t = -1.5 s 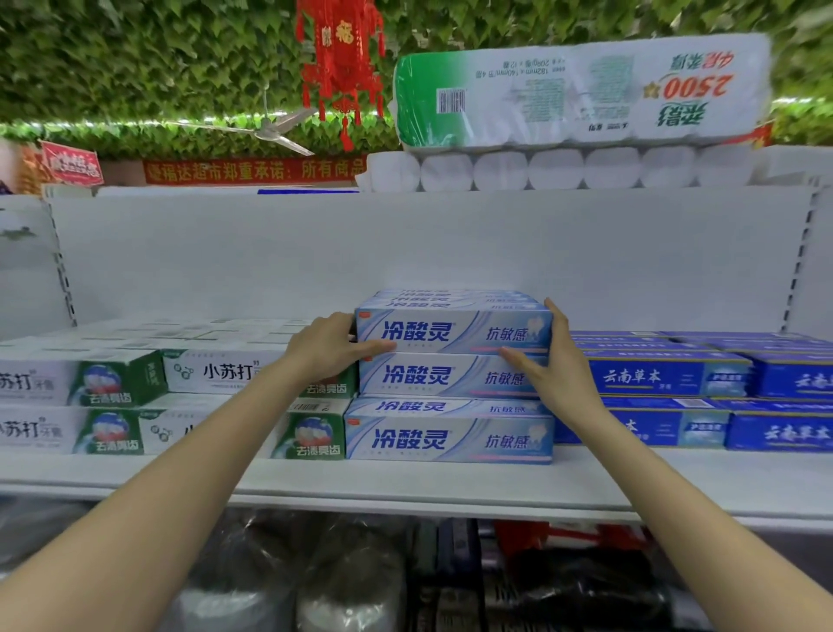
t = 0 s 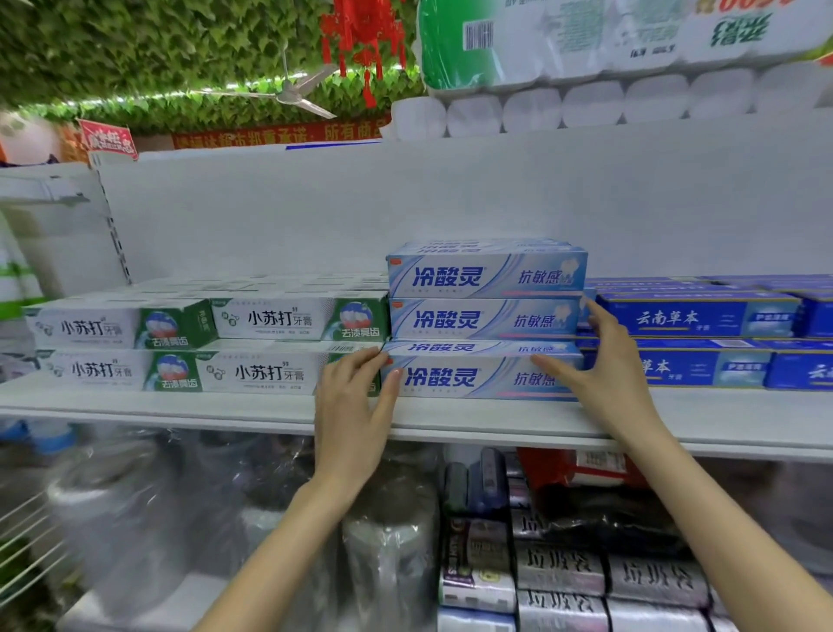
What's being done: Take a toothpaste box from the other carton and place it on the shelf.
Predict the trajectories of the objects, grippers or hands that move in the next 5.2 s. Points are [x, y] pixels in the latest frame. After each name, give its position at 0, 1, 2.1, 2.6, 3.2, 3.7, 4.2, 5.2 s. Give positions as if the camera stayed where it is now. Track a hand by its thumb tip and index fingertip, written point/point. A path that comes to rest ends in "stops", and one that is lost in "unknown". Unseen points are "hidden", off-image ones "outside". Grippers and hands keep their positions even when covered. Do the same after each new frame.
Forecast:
dark blue toothpaste box: [700, 314] [700, 314] [700, 314] [700, 314] [684, 316] [672, 318] [655, 316] [677, 313]
left hand: [401, 367]/[389, 353] [407, 359]/[373, 334] [408, 344]/[371, 320] [593, 244]/[538, 227] [602, 271]/[552, 254] [583, 287]/[538, 249] [579, 291]/[541, 249] [572, 293]/[538, 251]
right hand: [533, 358]/[584, 296] [528, 361]/[581, 306] [532, 346]/[583, 308] [710, 302]/[714, 273] [762, 300]/[775, 274] [720, 276]/[742, 279] [708, 265]/[728, 274] [769, 254]/[741, 266]

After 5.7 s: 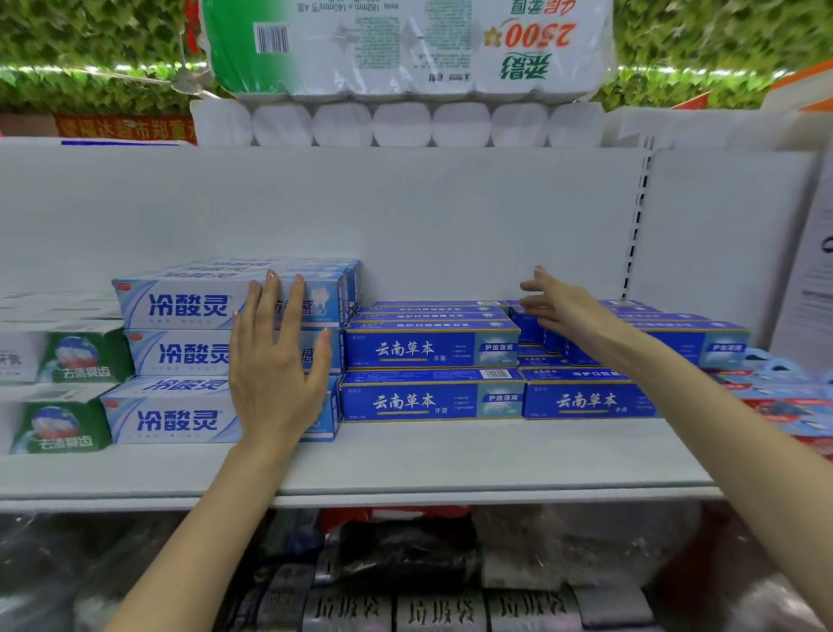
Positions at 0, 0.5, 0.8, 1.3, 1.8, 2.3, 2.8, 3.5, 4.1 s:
row of dark blue toothpaste boxes: [664, 341] [664, 341] [664, 341] [645, 341] [602, 339] [582, 339] [586, 341] [596, 340] [594, 340]
left hand: [318, 327]/[290, 279] [327, 332]/[302, 284] [412, 357]/[404, 305] [563, 334]/[529, 292] [560, 346]/[510, 290] [551, 344]/[514, 298] [547, 347]/[511, 300] [540, 346]/[497, 321] [471, 393]/[445, 305]
right hand: [532, 269]/[515, 286] [498, 375]/[499, 350] [556, 396]/[552, 366] [700, 352]/[713, 309] [651, 336]/[672, 297] [644, 280]/[633, 316] [629, 278]/[614, 320] [630, 387]/[611, 315] [599, 390]/[603, 308]

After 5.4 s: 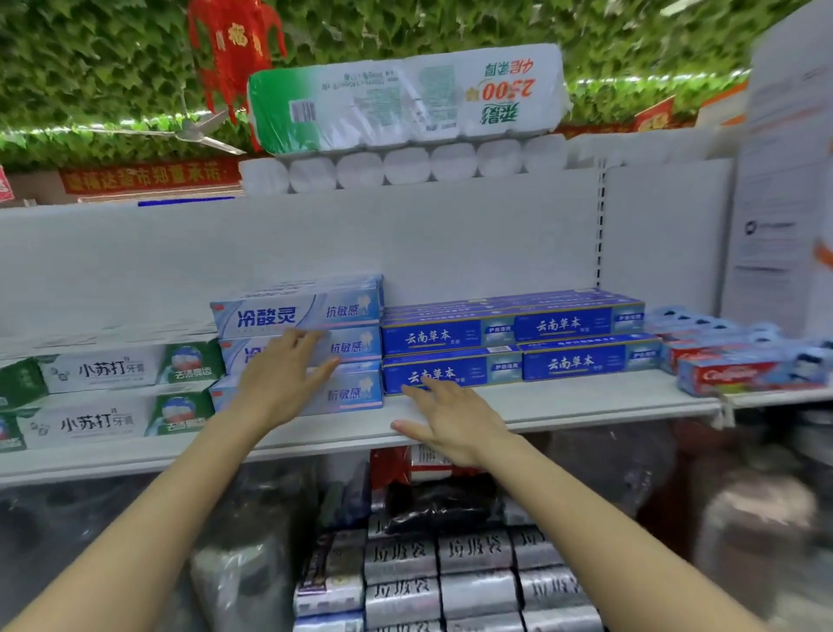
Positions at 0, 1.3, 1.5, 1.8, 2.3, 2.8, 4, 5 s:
row of Colgate toothpaste boxes: [735, 354] [764, 354] [769, 354] [770, 352] [759, 352] [771, 351] [766, 352] [825, 393]
left hand: [336, 353]/[323, 326] [784, 385]/[695, 331] [767, 384]/[689, 328] [824, 385]/[691, 322] [754, 379]/[676, 325] [758, 377]/[680, 328] [761, 375]/[685, 337] [656, 609]/[585, 545]
right hand: [390, 423]/[403, 382] [810, 370]/[809, 315] [799, 367]/[799, 319] [776, 377]/[772, 328] [795, 371]/[767, 315] [796, 375]/[777, 314] [789, 373]/[765, 330] [710, 588]/[700, 508]

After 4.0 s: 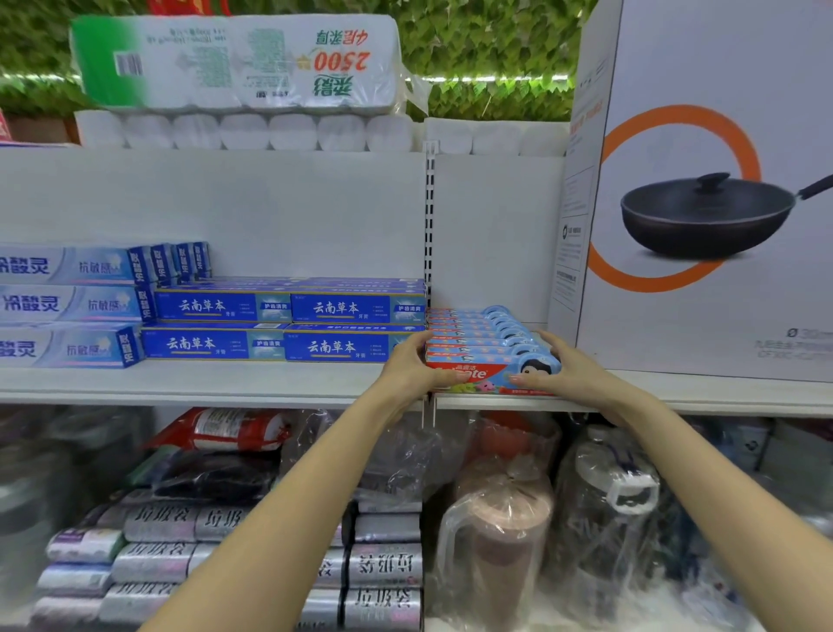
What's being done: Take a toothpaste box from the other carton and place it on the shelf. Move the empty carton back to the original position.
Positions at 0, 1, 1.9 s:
row of Colgate toothpaste boxes: [484, 354] [414, 392] hidden
left hand: [469, 377]/[436, 332] [215, 585]/[229, 520] outside
right hand: [507, 379]/[526, 336] [260, 571]/[333, 497] outside

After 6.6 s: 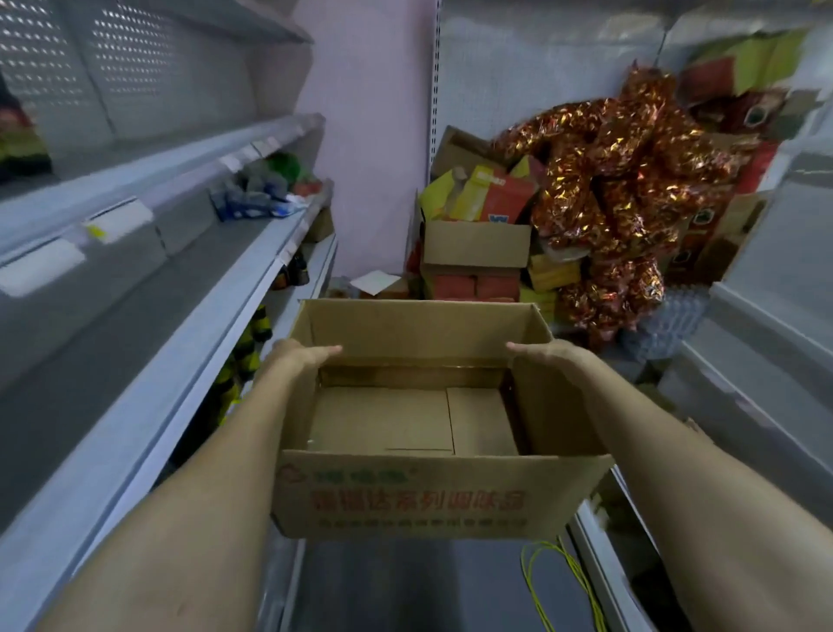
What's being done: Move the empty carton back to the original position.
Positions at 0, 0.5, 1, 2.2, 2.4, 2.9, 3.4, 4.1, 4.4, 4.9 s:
empty brown cardboard carton: [436, 417] [411, 307] [401, 296] [409, 341] [409, 345] [410, 341] [413, 308] hidden hidden hidden
left hand: [345, 341]/[294, 346] [363, 294]/[332, 298] [363, 304]/[337, 322] [381, 341]/[364, 347] [380, 347]/[362, 352] [382, 341]/[364, 346] [413, 286]/[402, 285] [532, 191]/[548, 181] [637, 190]/[683, 174] outside

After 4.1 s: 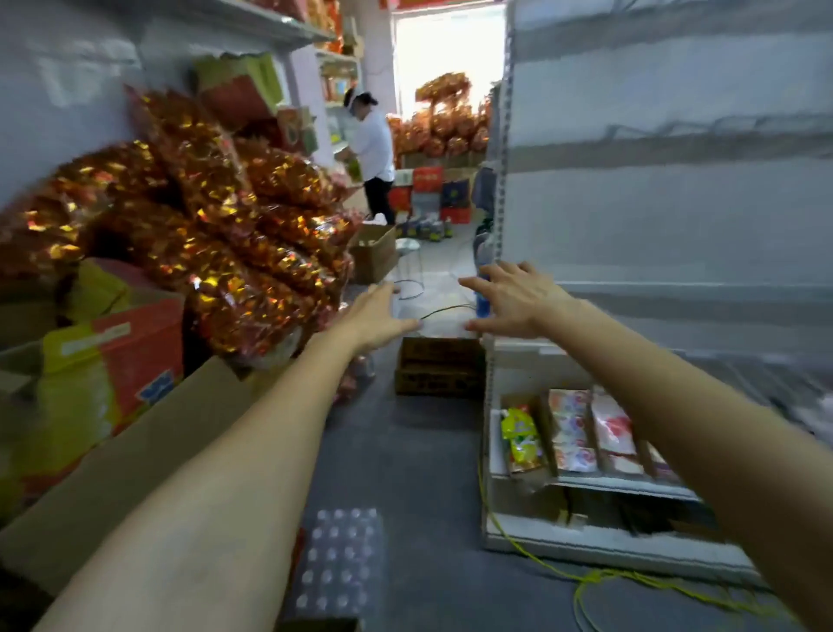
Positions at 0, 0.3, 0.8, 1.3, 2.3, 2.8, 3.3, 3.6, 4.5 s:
left hand: [425, 323]/[400, 289] outside/[812, 189] outside unknown
right hand: [461, 319]/[459, 271] outside unknown

